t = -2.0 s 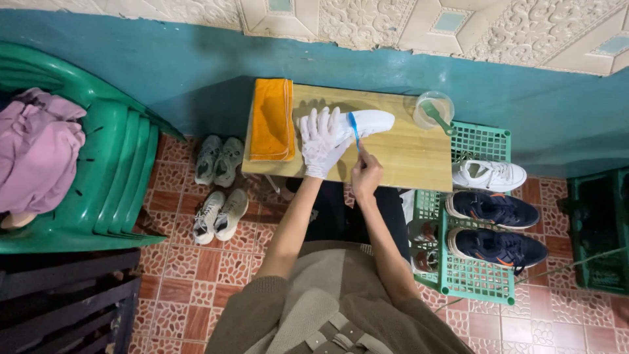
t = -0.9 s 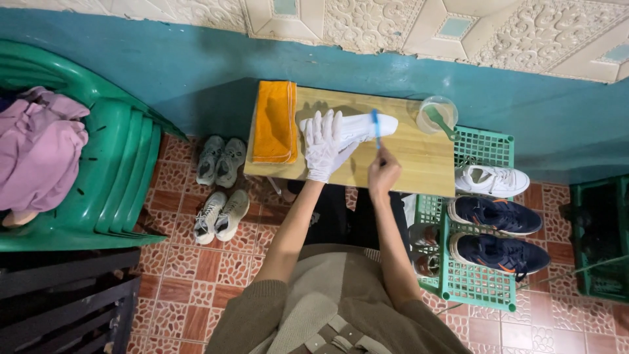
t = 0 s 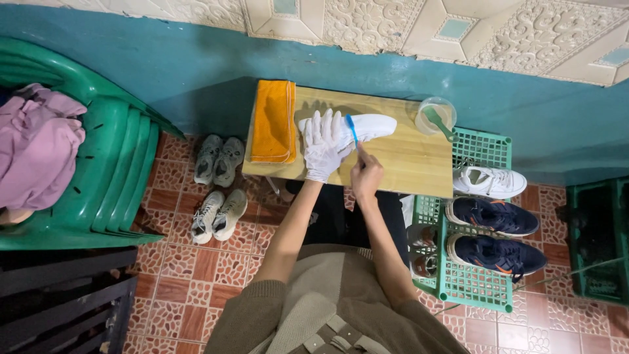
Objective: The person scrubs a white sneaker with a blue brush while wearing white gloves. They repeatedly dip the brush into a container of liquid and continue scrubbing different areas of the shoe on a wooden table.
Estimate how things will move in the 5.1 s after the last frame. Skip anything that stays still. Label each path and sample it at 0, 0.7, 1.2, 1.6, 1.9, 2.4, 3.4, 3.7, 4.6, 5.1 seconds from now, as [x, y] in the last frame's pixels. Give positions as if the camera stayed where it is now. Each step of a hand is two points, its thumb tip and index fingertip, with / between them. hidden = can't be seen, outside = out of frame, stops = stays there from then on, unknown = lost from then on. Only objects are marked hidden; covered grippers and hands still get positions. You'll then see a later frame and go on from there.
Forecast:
blue toothbrush: [354, 135] [374, 128] [376, 130] [355, 134] [380, 131] [385, 132] [388, 132] [363, 133] [380, 131] [392, 133]
right hand: [359, 158]/[357, 145] [377, 152]/[376, 138] [377, 154]/[376, 140] [362, 155]/[360, 145] [379, 154]/[380, 141] [382, 154]/[383, 140] [386, 154]/[386, 141] [365, 153]/[365, 142] [378, 154]/[379, 141] [389, 153]/[393, 141]

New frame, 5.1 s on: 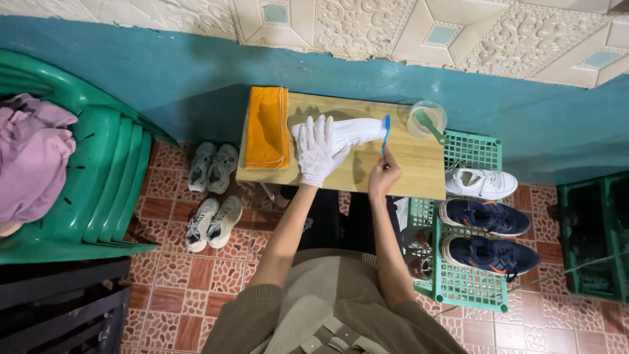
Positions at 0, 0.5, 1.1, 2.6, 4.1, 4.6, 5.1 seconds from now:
blue toothbrush: [385, 136] [387, 139] [385, 137] [386, 134] [372, 131] [362, 133] [371, 133]
right hand: [383, 156]/[386, 144] [384, 158]/[388, 147] [383, 157]/[385, 146] [385, 154]/[388, 143] [372, 151]/[374, 140] [364, 154]/[365, 142] [371, 154]/[373, 142]

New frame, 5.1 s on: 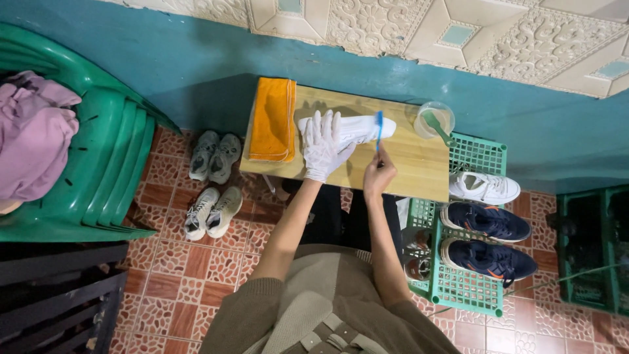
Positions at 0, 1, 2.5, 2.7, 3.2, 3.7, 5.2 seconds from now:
blue toothbrush: [379, 133] [390, 135] [366, 130] [376, 131] [386, 133] [377, 134] [362, 135]
right hand: [378, 155]/[380, 142] [388, 156]/[392, 143] [367, 153]/[365, 146] [373, 153]/[372, 143] [383, 156]/[386, 143] [375, 155]/[374, 144] [364, 158]/[362, 147]

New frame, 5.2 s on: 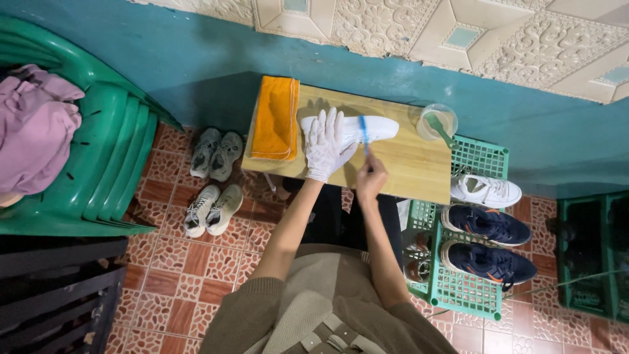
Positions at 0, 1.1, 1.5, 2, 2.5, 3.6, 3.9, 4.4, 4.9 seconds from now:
blue toothbrush: [366, 137] [363, 130] [377, 129] [384, 131] [388, 131] [393, 135] [359, 133] [368, 133] [366, 134]
right hand: [367, 159]/[365, 149] [366, 153]/[365, 141] [376, 152]/[374, 138] [382, 155]/[381, 141] [387, 156]/[386, 142] [391, 157]/[392, 143] [363, 157]/[361, 144] stops

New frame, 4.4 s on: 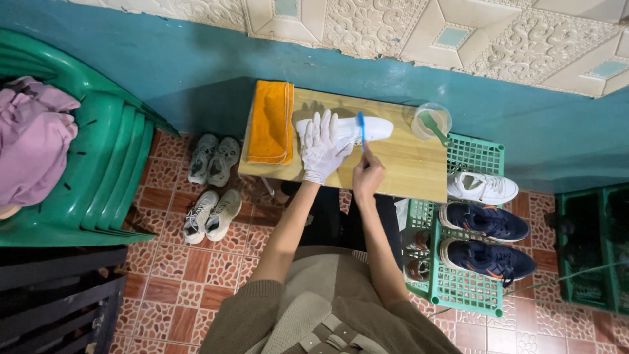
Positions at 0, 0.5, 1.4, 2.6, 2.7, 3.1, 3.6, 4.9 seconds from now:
blue toothbrush: [363, 133] [361, 133] [373, 131] [350, 134] [348, 135] [351, 135] [389, 137] [390, 135]
right hand: [364, 157]/[363, 143] [361, 159]/[360, 145] [374, 156]/[373, 141] [354, 157]/[352, 144] [353, 157]/[350, 145] [355, 159]/[353, 146] [388, 156]/[391, 143] [387, 155]/[391, 144]

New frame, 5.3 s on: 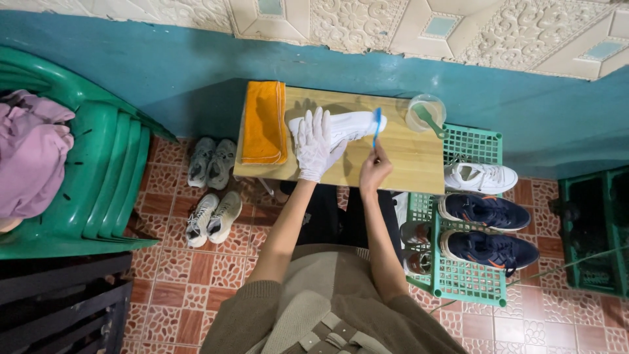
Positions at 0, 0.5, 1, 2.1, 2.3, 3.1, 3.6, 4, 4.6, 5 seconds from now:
blue toothbrush: [376, 130] [376, 129] [378, 128] [344, 128] [344, 129] [341, 129] [353, 127] [370, 127] [367, 126] [343, 127]
left hand: [345, 140]/[326, 111] [345, 139]/[327, 110] [345, 139]/[326, 110] [329, 130]/[325, 109] [344, 137]/[325, 110] [334, 131]/[326, 112] [345, 139]/[325, 111] [346, 142]/[327, 112] [346, 141]/[327, 111] [339, 135]/[326, 111]
right hand: [375, 149]/[377, 138] [374, 150]/[375, 138] [376, 150]/[377, 137] [350, 152]/[346, 139] [349, 153]/[345, 140] [347, 151]/[343, 139] [356, 153]/[354, 139] [367, 152]/[368, 136] [366, 149]/[366, 137] [349, 153]/[346, 141]

